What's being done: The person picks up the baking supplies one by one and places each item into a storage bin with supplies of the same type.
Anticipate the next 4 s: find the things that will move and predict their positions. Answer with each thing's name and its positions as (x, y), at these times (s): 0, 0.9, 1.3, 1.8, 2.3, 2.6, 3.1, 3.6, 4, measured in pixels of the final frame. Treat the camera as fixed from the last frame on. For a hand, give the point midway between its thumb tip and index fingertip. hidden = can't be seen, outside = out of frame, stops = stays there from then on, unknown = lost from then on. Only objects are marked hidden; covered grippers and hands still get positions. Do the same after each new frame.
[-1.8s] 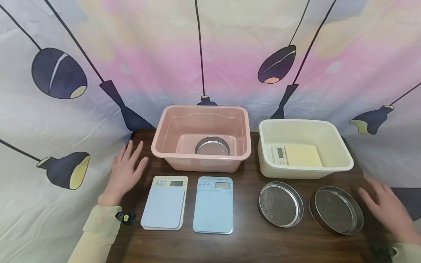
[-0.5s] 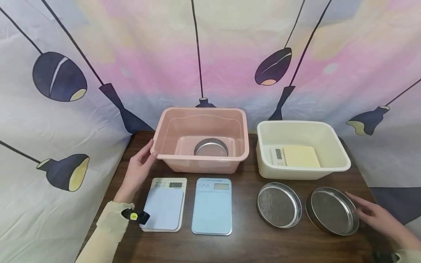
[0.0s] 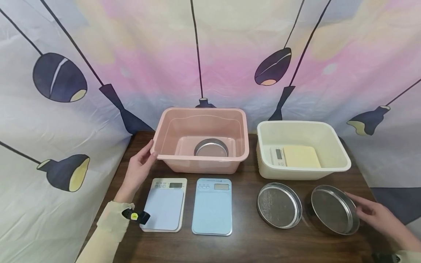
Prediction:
round metal sieve: (334, 210) (329, 209) (324, 208) (315, 193) (299, 171) (288, 159) (270, 145) (254, 130) (239, 123)
right hand: (343, 202) (337, 197) (334, 192) (327, 177) (312, 157) (299, 145) (281, 129) (266, 117) (251, 110)

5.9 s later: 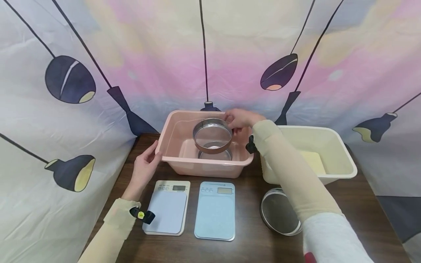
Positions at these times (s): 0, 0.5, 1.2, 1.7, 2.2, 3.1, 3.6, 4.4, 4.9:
round metal sieve: (212, 135) (213, 141) (212, 146) (213, 149) stops
right hand: (220, 124) (220, 129) (218, 134) (219, 137) (226, 130) (241, 137) (254, 143) (282, 162) (292, 177)

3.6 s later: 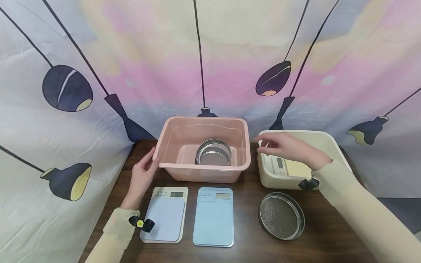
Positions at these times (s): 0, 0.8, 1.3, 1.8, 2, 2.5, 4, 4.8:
right hand: (251, 147) (278, 166) (288, 180) (290, 196) (290, 199) (288, 201) stops

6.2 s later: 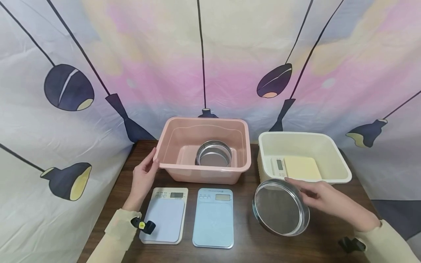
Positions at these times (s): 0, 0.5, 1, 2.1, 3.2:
round metal sieve: (281, 207) (278, 193) (273, 180) (252, 156) (230, 139)
right hand: (288, 189) (285, 176) (280, 163) (260, 141) (240, 125)

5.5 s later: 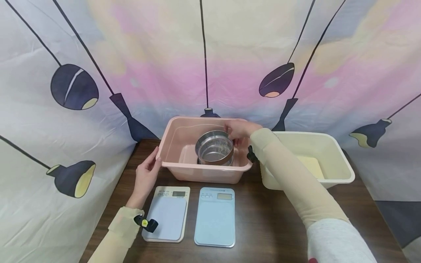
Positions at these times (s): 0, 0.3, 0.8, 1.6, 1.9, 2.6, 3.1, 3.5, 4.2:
right hand: (222, 137) (222, 137) (225, 138) (232, 135) (238, 135) (262, 141) (285, 148) (306, 153) (338, 164)

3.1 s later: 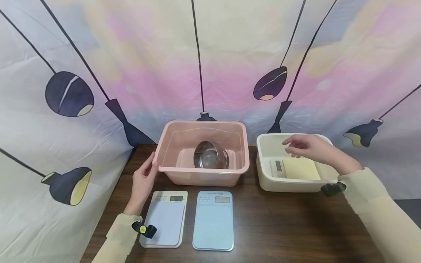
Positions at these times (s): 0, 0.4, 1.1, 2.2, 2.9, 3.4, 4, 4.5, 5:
light blue kitchen scale: (214, 220) (214, 220) (214, 220) (214, 220) (214, 220) (214, 219) (221, 221) (221, 221) (225, 223)
left hand: (150, 158) (150, 158) (150, 158) (157, 177) (193, 200) (199, 212) (202, 210) (204, 198) (204, 204)
right hand: (280, 149) (301, 154) (333, 164) (338, 169) stops

